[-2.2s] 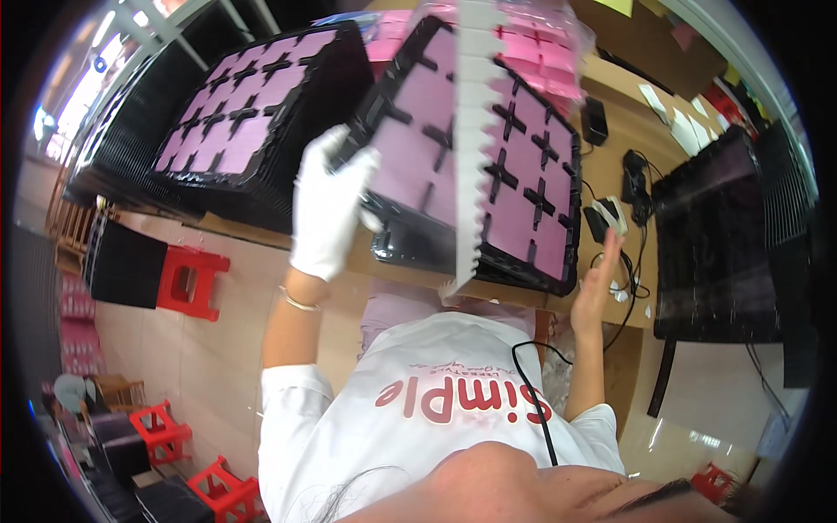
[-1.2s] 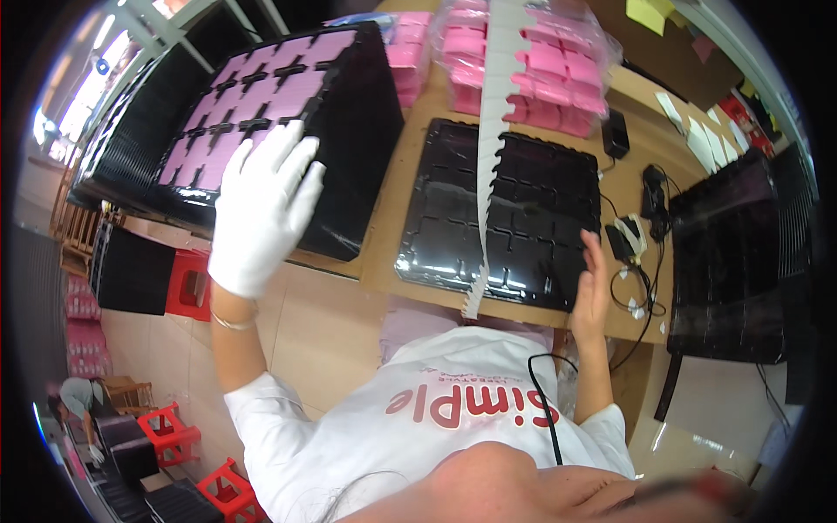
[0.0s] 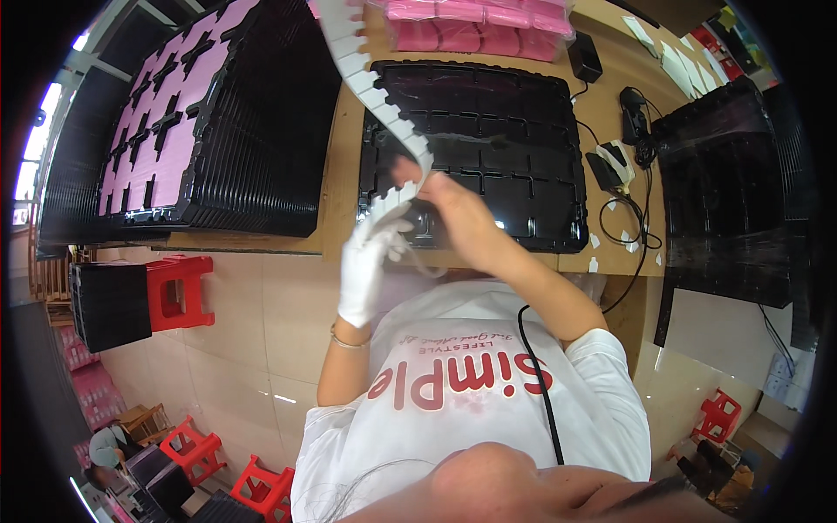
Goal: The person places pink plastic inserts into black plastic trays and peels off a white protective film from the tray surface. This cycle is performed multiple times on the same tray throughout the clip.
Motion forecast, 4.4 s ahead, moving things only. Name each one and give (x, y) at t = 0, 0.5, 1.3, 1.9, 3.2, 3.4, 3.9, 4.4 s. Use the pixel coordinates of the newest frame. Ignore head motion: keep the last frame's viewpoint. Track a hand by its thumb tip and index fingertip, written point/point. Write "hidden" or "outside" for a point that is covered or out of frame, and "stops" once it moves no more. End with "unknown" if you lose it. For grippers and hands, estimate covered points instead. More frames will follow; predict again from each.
long notched white adhesive tab strip: (399, 131) (392, 154) (489, 164) (483, 156) (479, 176) (469, 174) (500, 160) (497, 138)
small white adhesive tab: hidden hidden (403, 87) (420, 109) hidden hidden hidden hidden
left hand: (392, 233)/(395, 205) (376, 205)/(380, 195) (392, 206)/(393, 200) (376, 205)/(379, 196) (363, 232)/(367, 220) (358, 224)/(361, 213) (409, 205)/(405, 194) (422, 189)/(421, 185)
right hand: (428, 184)/(400, 174) (416, 249)/(415, 245) (403, 84)/(409, 81) (423, 98)/(417, 94) (396, 203)/(399, 196) (401, 222)/(402, 212) (435, 219)/(437, 204) (526, 134)/(527, 132)

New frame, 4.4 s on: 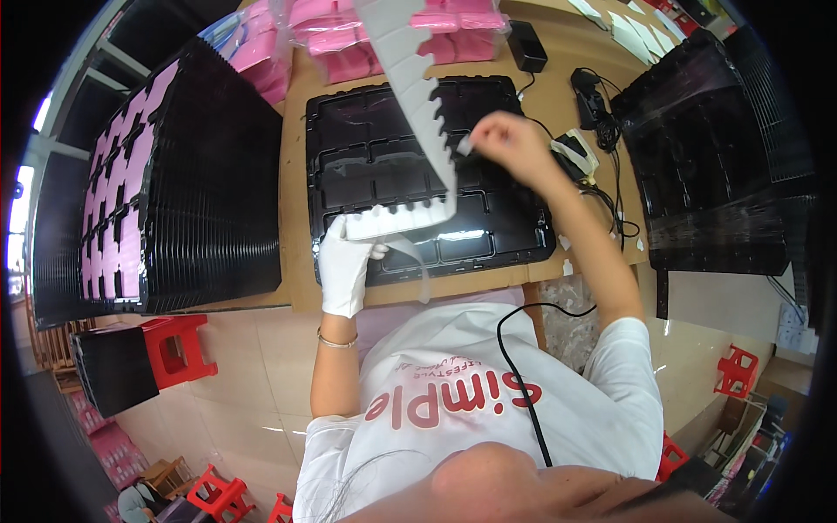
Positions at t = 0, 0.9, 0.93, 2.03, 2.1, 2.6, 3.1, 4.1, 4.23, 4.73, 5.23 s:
long notched white adhesive tab strip: (441, 157) (419, 173) (422, 173) (337, 187) (335, 188) (326, 173) (284, 169) stops
pink slotted foam sheet: hidden hidden hidden hidden hidden hidden hidden hidden hidden (403, 35) (425, 146)
clear plastic bag of pink sheets: (395, 26) (395, 26) (395, 26) (395, 26) (395, 26) (395, 26) (395, 26) outside outside (395, 18) (395, 18)
small white adhesive tab: (464, 145) (498, 161) (500, 173) hidden hidden hidden hidden hidden hidden hidden hidden
small white adhesive tab: hidden hidden hidden (515, 222) (516, 222) (604, 280) hidden hidden hidden hidden hidden
left hand: (374, 225)/(372, 221) (386, 236)/(380, 229) (390, 237)/(384, 230) (453, 223)/(447, 232) (453, 222)/(447, 232) (445, 253)/(437, 262) (358, 332)/(346, 307) (398, 48)/(386, 36) (344, 29)/(359, 26) (329, 67)/(335, 71) (328, 204)/(333, 207)
right hand: (473, 145)/(474, 143) (497, 147)/(493, 148) (501, 159)/(493, 160) (519, 219)/(526, 216) (520, 219)/(526, 215) (606, 277)/(611, 274) (635, 273)/(637, 269) outside outside (492, 47)/(485, 47) (522, 194)/(528, 181)

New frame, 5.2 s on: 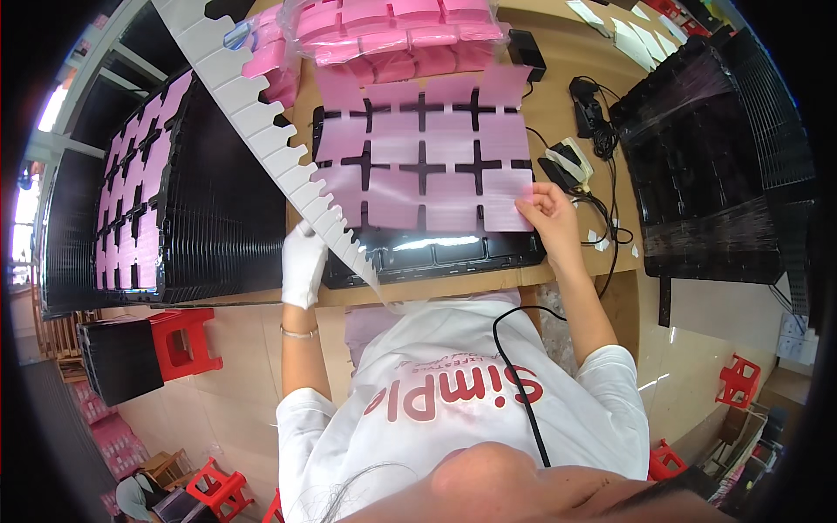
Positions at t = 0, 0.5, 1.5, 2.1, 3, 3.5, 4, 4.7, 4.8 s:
black plastic tray: (432, 196) (432, 196) (432, 196) (416, 180) (153, 180) (134, 206) stops
long notched white adhesive tab strip: (288, 173) (288, 173) (288, 173) (288, 173) (288, 173) (288, 173) (225, 229) (259, 201) (264, 202)
pink slotted foam sheet: (424, 154) (424, 179) (427, 179) (416, 175) (148, 177) (129, 205) stops
left hand: (332, 208)/(337, 210) (338, 258)/(345, 274) (361, 222)/(364, 194) (332, 238)/(318, 222) (90, 264)/(81, 270) (334, 309)/(296, 254) (322, 243)/(333, 239) (343, 238)/(344, 238) (345, 238)/(347, 240)
right hand: (517, 201)/(523, 189) (521, 223)/(533, 203) (502, 212)/(497, 185) (550, 237)/(549, 202) (535, 237)/(525, 194) (467, 232)/(458, 207) (404, 283)/(402, 272) (339, 135)/(339, 130) (346, 134)/(348, 130)

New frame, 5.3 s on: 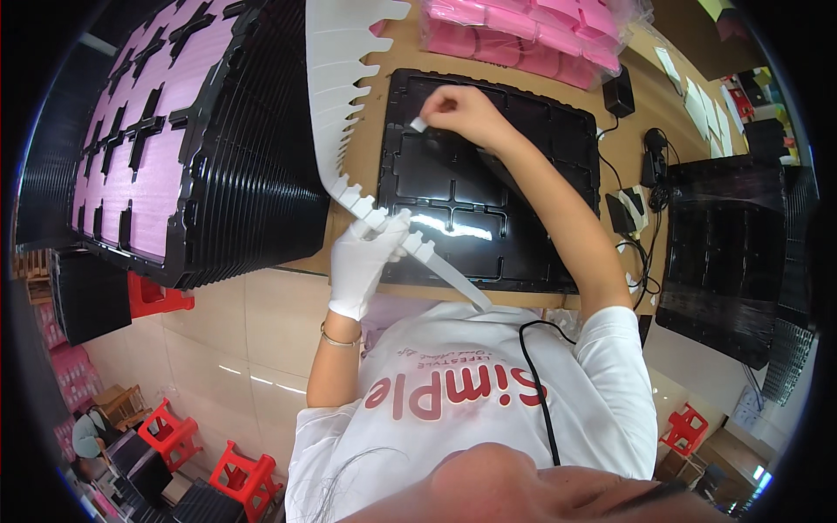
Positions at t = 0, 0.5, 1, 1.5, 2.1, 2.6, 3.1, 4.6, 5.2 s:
long notched white adhesive tab strip: (330, 167) (312, 190) (356, 191) (356, 188) (348, 171) (337, 112) (331, 123) (444, 135) (445, 138)
small white adhesive tab: hidden hidden hidden hidden hidden (562, 128) (556, 151) hidden hidden
left hand: (405, 219)/(402, 219) (390, 228)/(387, 222) (381, 241)/(374, 235) (390, 237)/(381, 230) (433, 230)/(428, 228) (431, 225)/(422, 222) (431, 224)/(422, 222) (480, 247)/(472, 249) (481, 246)/(472, 249)
right hand: (429, 118)/(429, 117) (424, 254)/(423, 246) (413, 229)/(418, 224) (424, 238)/(427, 233) (448, 264)/(452, 261) (566, 127)/(571, 128) (563, 147)/(564, 148) (568, 254)/(576, 252) (565, 265)/(571, 265)

